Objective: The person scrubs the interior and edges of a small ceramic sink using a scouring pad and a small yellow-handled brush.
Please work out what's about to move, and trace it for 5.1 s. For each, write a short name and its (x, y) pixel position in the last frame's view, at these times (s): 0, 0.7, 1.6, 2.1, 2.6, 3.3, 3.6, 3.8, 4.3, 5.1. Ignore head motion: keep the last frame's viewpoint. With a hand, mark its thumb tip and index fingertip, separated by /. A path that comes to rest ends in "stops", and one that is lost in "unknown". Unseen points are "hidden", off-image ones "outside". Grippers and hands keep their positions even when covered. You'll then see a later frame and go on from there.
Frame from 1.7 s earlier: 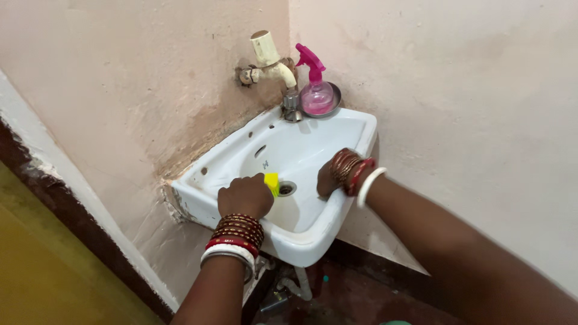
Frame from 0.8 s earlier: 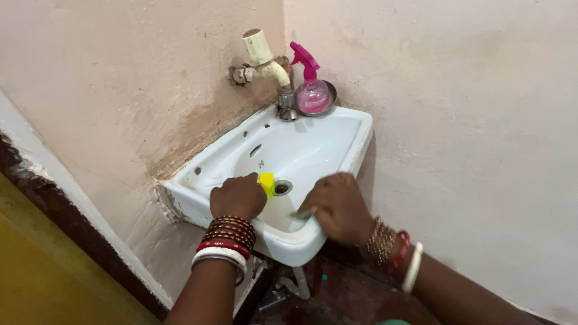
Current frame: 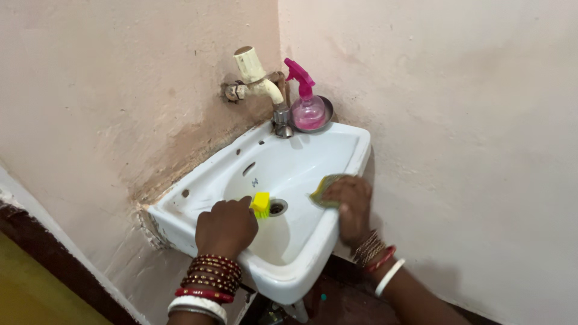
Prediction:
green and yellow scouring pad: (329, 190) (320, 205) hidden hidden (315, 204) (346, 168) (334, 179) (336, 191) (343, 232) (322, 228)
right hand: (343, 198)/(323, 198) (320, 227)/(320, 212) (289, 227)/(303, 224) (278, 236)/(307, 247) (308, 188)/(312, 208) (356, 163)/(341, 176) (324, 166)/(338, 183) (280, 237)/(302, 244) (267, 243)/(298, 253) (272, 236)/(304, 251)

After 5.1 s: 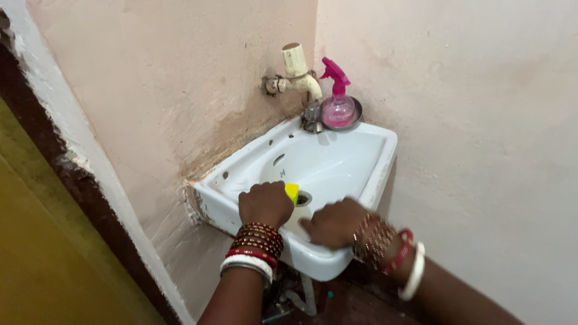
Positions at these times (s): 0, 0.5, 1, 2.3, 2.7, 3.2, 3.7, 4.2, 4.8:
green and yellow scouring pad: (348, 216) (336, 214) (334, 222) (348, 197) (345, 204) (341, 211) (337, 217) (334, 223) (339, 214)
right hand: (302, 219)/(328, 236) (335, 198)/(337, 217) (308, 240)/(302, 233) (342, 181)/(345, 178) (333, 185)/(347, 200) (324, 222)/(336, 223) (299, 231)/(324, 240) (321, 219)/(327, 213) (330, 196)/(341, 204)

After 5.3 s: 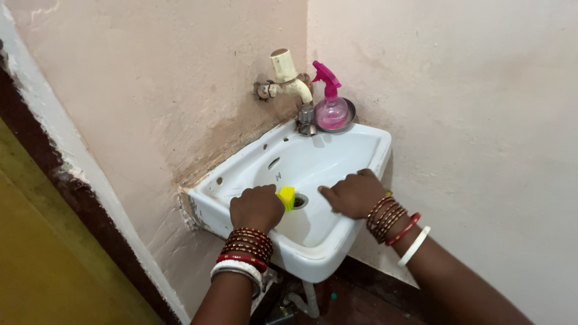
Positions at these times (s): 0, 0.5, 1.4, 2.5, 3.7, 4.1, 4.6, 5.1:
green and yellow scouring pad: hidden hidden (327, 222) (353, 176) (332, 206) (353, 180) (353, 183) (355, 211)
right hand: (319, 188)/(334, 209) (312, 196)/(332, 213) (330, 230)/(317, 231) (365, 181)/(352, 186) (338, 205)/(336, 215) (368, 185)/(349, 189) (349, 203)/(345, 191) (358, 221)/(364, 199)

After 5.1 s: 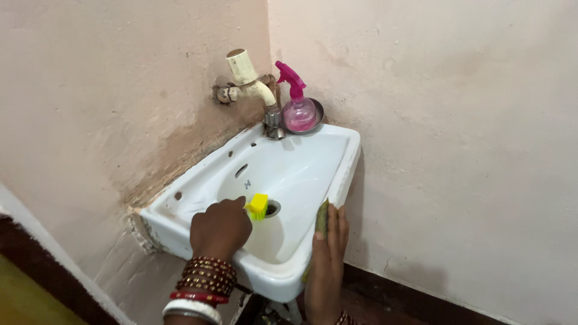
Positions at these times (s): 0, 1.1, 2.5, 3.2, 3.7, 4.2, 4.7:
green and yellow scouring pad: (322, 221) hidden (298, 235) (334, 170) (315, 203) (322, 187) (333, 170)
right hand: (325, 233)/(332, 208) (294, 217)/(305, 232) (307, 247)/(288, 251) (345, 170)/(332, 178) (326, 209)/(310, 217) (338, 191)/(320, 196) (340, 161)/(334, 169)

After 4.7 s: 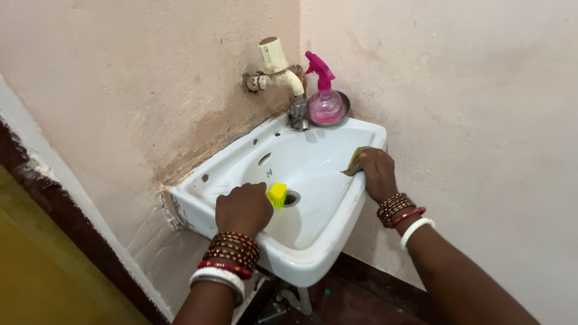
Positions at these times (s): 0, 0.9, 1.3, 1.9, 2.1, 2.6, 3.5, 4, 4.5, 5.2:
yellow scrub brush: (275, 195) (279, 195) (277, 195) (286, 155) (291, 149) (288, 163) (308, 177) (288, 190) (301, 176) (294, 189)
green and yellow scouring pad: (356, 162) (330, 203) (335, 191) (299, 189) (285, 193) (285, 196) (250, 214) (258, 206) (250, 189) (230, 205)
left hand: (261, 197)/(263, 196) (263, 197)/(265, 197) (262, 195)/(265, 193) (265, 172)/(261, 159) (265, 171)/(261, 153) (265, 169)/(274, 165) (242, 215)/(241, 212) (261, 214)/(263, 219) (245, 185)/(244, 195) (222, 201)/(223, 206)
right hand: (364, 154)/(357, 161) (340, 198)/(329, 211) (336, 174)/(339, 189) (290, 162)/(295, 172) (275, 145)/(271, 171) (289, 150)/(277, 160) (307, 159)/(307, 162) (274, 185)/(277, 187) (317, 183)/(320, 180) (311, 196)/(304, 177)

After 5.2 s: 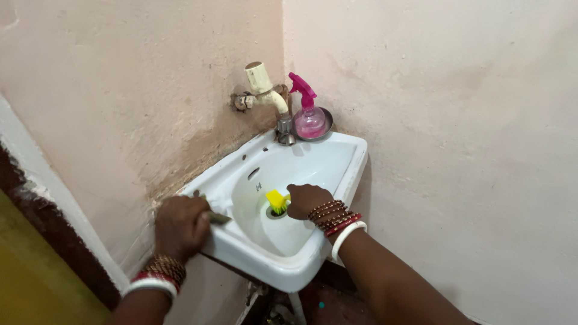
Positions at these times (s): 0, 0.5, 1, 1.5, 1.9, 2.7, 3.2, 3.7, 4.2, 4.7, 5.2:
yellow scrub brush: (279, 200) (276, 199) (273, 201) (272, 202) (273, 201) (273, 203) (274, 201) (274, 202) (279, 200) (288, 192) (284, 194)
green and yellow scouring pad: (216, 217) (252, 232) (222, 217) (256, 238) (217, 212) (224, 215) (237, 191) (233, 204) (243, 222) (216, 207) (228, 214)
left hand: (207, 213)/(209, 218) (258, 244)/(253, 241) (215, 216)/(212, 217) (261, 250)/(257, 244) (208, 206)/(205, 212) (233, 228)/(224, 216) (233, 201)/(234, 189) (238, 215)/(232, 201) (243, 236)/(251, 233) (221, 212)/(224, 215) (227, 219)/(230, 222)
right hand: (294, 207)/(289, 189) (291, 207)/(284, 193) (287, 207)/(283, 194) (288, 210)/(279, 195) (286, 207)/(280, 194) (287, 209)/(279, 196) (290, 210)/(281, 195) (287, 205)/(289, 190) (293, 208)/(286, 198) (294, 198)/(290, 190) (303, 216)/(292, 196)

